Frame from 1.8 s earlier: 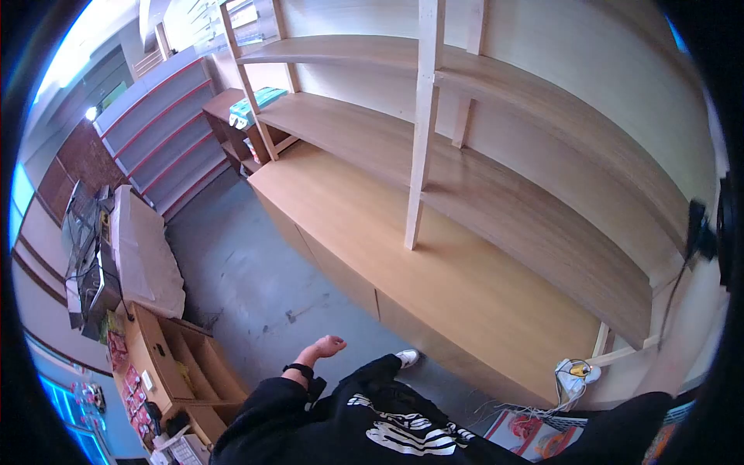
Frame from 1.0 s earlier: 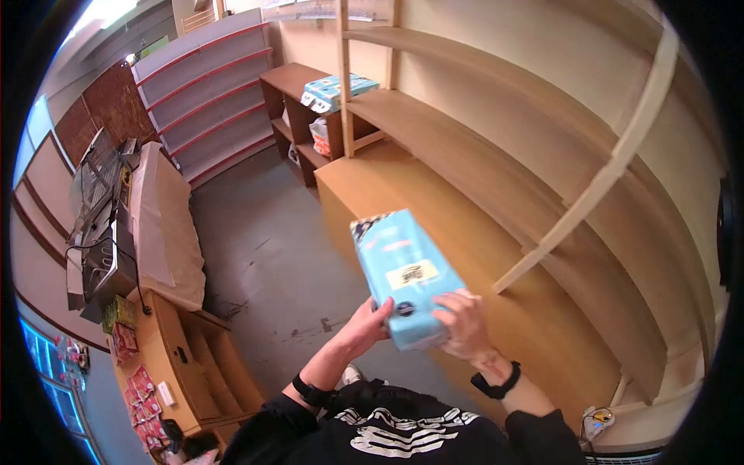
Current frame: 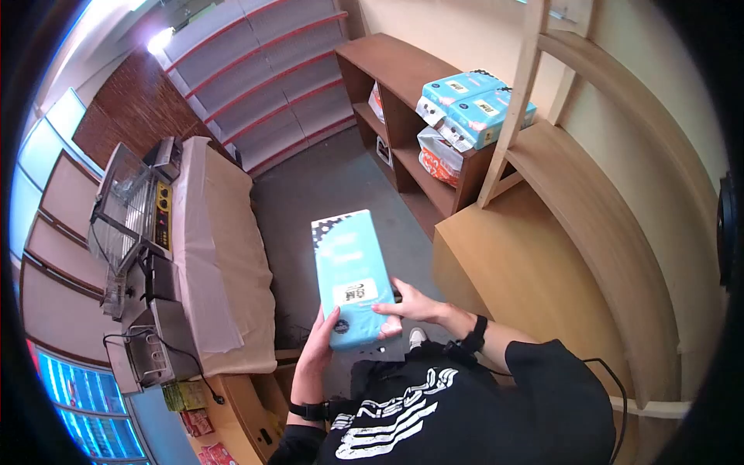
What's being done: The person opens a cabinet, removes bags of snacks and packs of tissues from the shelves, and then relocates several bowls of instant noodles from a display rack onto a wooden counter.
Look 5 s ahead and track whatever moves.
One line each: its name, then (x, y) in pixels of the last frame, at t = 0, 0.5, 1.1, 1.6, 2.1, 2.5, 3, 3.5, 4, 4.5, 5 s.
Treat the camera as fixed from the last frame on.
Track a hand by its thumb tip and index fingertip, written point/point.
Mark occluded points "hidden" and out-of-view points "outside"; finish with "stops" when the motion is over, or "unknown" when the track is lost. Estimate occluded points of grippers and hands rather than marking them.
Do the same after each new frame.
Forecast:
light blue tissue pack: (355, 279) (338, 184) (338, 122) (338, 79) (364, 63) (382, 45) (404, 47) (385, 45) (378, 45) stops
light blue tissue pack: (459, 93) (459, 93) (459, 93) (459, 93) (459, 93) (459, 93) (459, 93) (459, 93) (459, 93) (489, 105) (484, 108)
left hand: (342, 312)/(340, 297) (322, 200)/(329, 202) (321, 136)/(326, 136) (325, 90)/(327, 91) (347, 63)/(351, 67) (368, 46)/(374, 51) (390, 44)/(399, 47) (373, 40)/(377, 41) (370, 43)/(367, 37) (388, 46)/(381, 33) (447, 95)/(456, 104)
right hand: (377, 309)/(376, 279) (340, 196)/(358, 181) (337, 138)/(356, 121) (337, 92)/(356, 81) (362, 62)/(376, 64) (373, 45)/(389, 51) (427, 51)/(443, 58) (491, 124)/(519, 134) (489, 126)/(517, 135) (475, 120)/(508, 130) (462, 104)/(482, 117)

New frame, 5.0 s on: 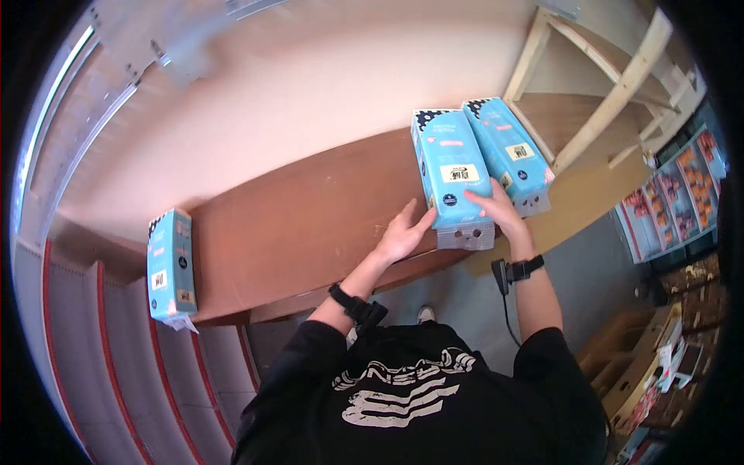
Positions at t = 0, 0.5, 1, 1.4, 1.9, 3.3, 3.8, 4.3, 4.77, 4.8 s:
light blue tissue pack: (170, 267) (170, 267) (170, 267) (170, 267) (170, 267) (152, 276) (155, 270) (164, 263) stops
light blue tissue pack: (452, 170) (296, 209) (195, 257) (199, 253) (199, 253) (190, 259) (191, 257) stops
light blue tissue pack: (509, 149) (509, 149) (509, 149) (497, 144) (492, 154) (238, 235) (244, 233) (242, 239) stops
left hand: (430, 213)/(411, 203) (282, 256)/(275, 260) (179, 302)/(161, 308) (175, 291)/(160, 299) (174, 290)/(166, 292) (157, 303)/(150, 315) (161, 298)/(161, 296) (256, 278)/(257, 271) (460, 253)/(461, 231) (461, 252)/(462, 231)
right hand: (463, 200)/(473, 182) (320, 262)/(320, 216) (258, 288)/(243, 252) (513, 144)/(531, 134) (514, 174)/(528, 165) (236, 280)/(243, 233) (247, 276)/(250, 235) (474, 288)/(474, 290) (522, 372)/(520, 374) (525, 374)/(523, 376)

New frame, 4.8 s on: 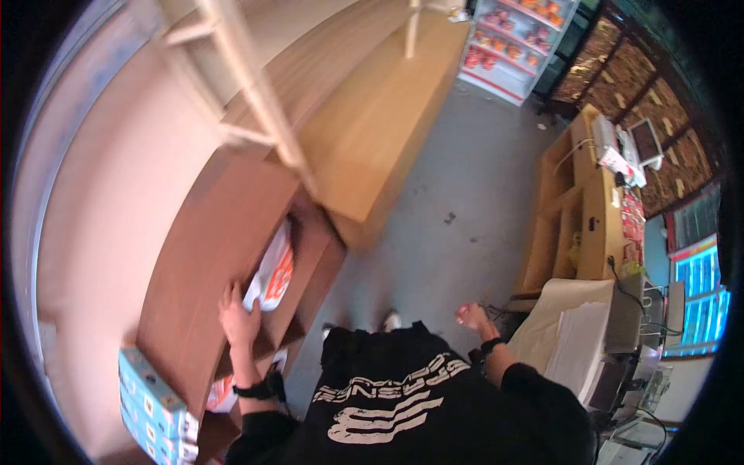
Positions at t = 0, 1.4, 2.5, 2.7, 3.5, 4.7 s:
left hand: (249, 299)/(234, 283) (448, 132)/(445, 135) (502, 66)/(500, 67) (517, 56)/(514, 57) (530, 15)/(526, 13) outside
right hand: (457, 313)/(459, 315) (540, 198)/(537, 201) (561, 99)/(560, 102) (559, 88)/(559, 91) (547, 18)/(546, 17) outside

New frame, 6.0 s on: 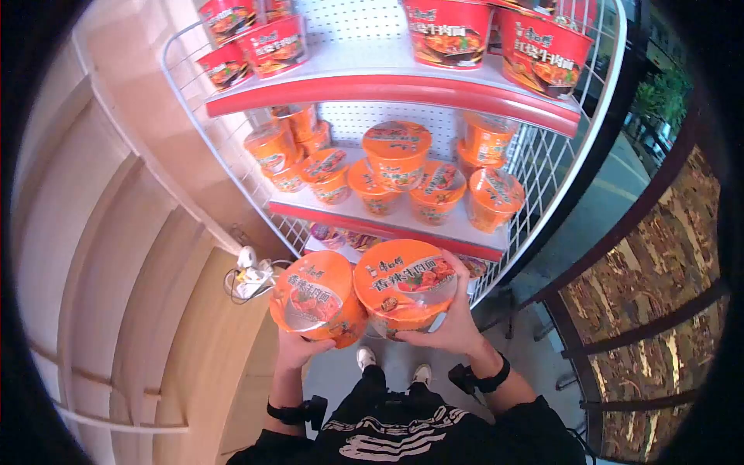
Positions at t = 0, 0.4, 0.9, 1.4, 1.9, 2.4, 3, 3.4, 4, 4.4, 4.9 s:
orange instant noodle bowl: (316, 299) hidden hidden hidden (245, 388) (255, 366) (226, 369) (230, 366) (241, 397) (245, 406) outside
orange instant noodle bowl: (405, 285) (293, 353) (232, 397) (204, 387) (206, 358) (216, 336) (188, 354) (193, 356) (230, 391) (209, 398) outside
orange instant noodle bowl: (396, 152) (396, 152) (396, 152) (396, 152) (396, 152) (396, 152) (396, 149) (246, 233) (152, 350) (166, 354) (156, 437)
left hand: (333, 342)/(305, 289) (335, 397)/(305, 348) (274, 441)/(256, 411) (254, 434)/(234, 405) (262, 411)/(239, 377) (266, 400)/(237, 358) (241, 394)/(205, 366) (247, 387)/(220, 363) (253, 397)/(222, 376) (256, 402)/(211, 400) outside
right hand: (403, 333)/(443, 254) (308, 405)/(328, 328) (236, 448)/(222, 386) (216, 440)/(192, 376) (218, 415)/(205, 343) (287, 251)/(345, 202) (364, 171)/(403, 147) (228, 280)/(244, 219) (170, 397)/(131, 321) (184, 390)/(148, 320) outside/(154, 447)

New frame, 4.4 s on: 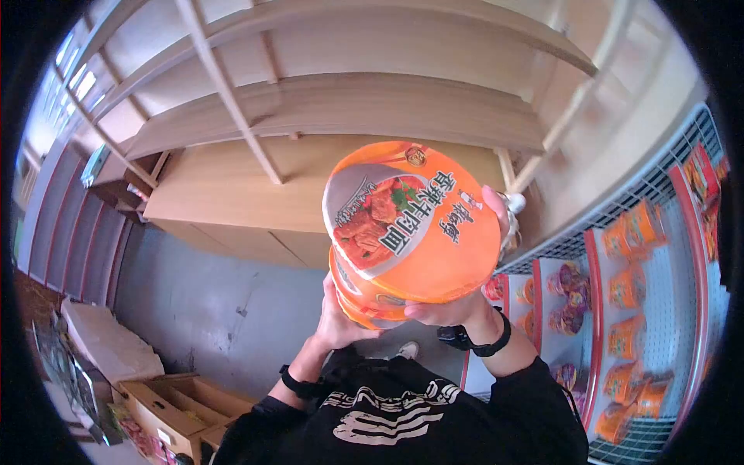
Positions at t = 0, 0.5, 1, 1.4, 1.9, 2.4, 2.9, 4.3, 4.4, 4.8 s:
orange instant noodle bowl: (366, 316) (249, 306) (166, 289) (122, 268) (104, 257) (89, 230) (87, 190) (97, 155) stops
orange instant noodle bowl: (366, 293) (141, 275) (91, 252) (77, 229) (65, 227) (55, 210) (62, 169) (75, 145) (79, 145) (82, 143)
orange instant noodle bowl: (412, 226) (203, 222) (122, 220) (91, 215) (74, 218) (66, 198) (74, 160) (83, 138) (83, 138) (89, 137)
left hand: (383, 333)/(347, 268) (259, 312)/(213, 269) (166, 289)/(140, 268) (121, 262)/(108, 256) (101, 254)/(93, 250) (85, 230)/(82, 220) (84, 191)/(82, 180) (95, 154)/(93, 149) stops
right hand: (395, 315)/(475, 197) (222, 292)/(220, 231) (136, 254)/(139, 245) (99, 236)/(102, 218) (81, 233)/(85, 212) (71, 211)/(77, 193) (78, 170)/(84, 158) (87, 145)/(93, 133) (88, 145)/(92, 133) (95, 144)/(101, 135)

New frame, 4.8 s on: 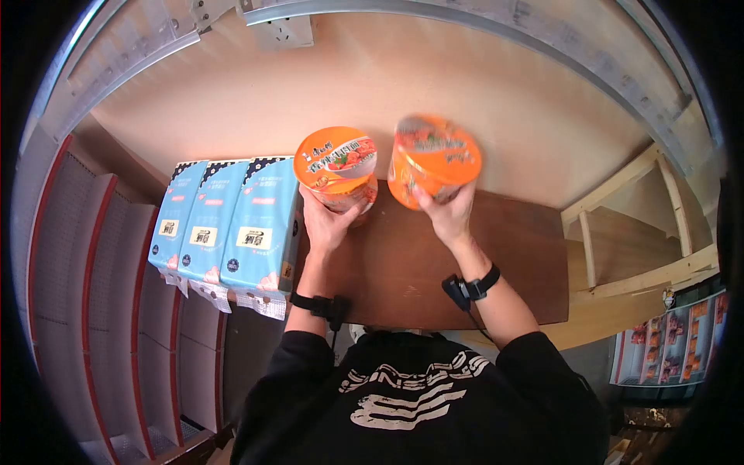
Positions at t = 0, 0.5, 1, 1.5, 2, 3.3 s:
orange instant noodle bowl: (355, 202) (355, 202) (355, 202) (338, 196) (343, 191) (520, 304)
orange instant noodle bowl: (336, 166) (352, 167) (347, 154) (334, 160) (337, 150) (537, 276)
orange instant noodle bowl: (434, 159) (421, 194) (413, 183) (409, 189) (411, 187) (542, 277)
left hand: (364, 202)/(319, 173) (364, 200)/(317, 173) (361, 191)/(319, 161) (354, 199)/(301, 171) (350, 197)/(301, 170) (559, 348)/(563, 339)
right hand: (415, 191)/(453, 158) (399, 221)/(434, 183) (388, 206)/(427, 174) (394, 204)/(426, 176) (395, 200)/(434, 172) (569, 393)/(570, 390)

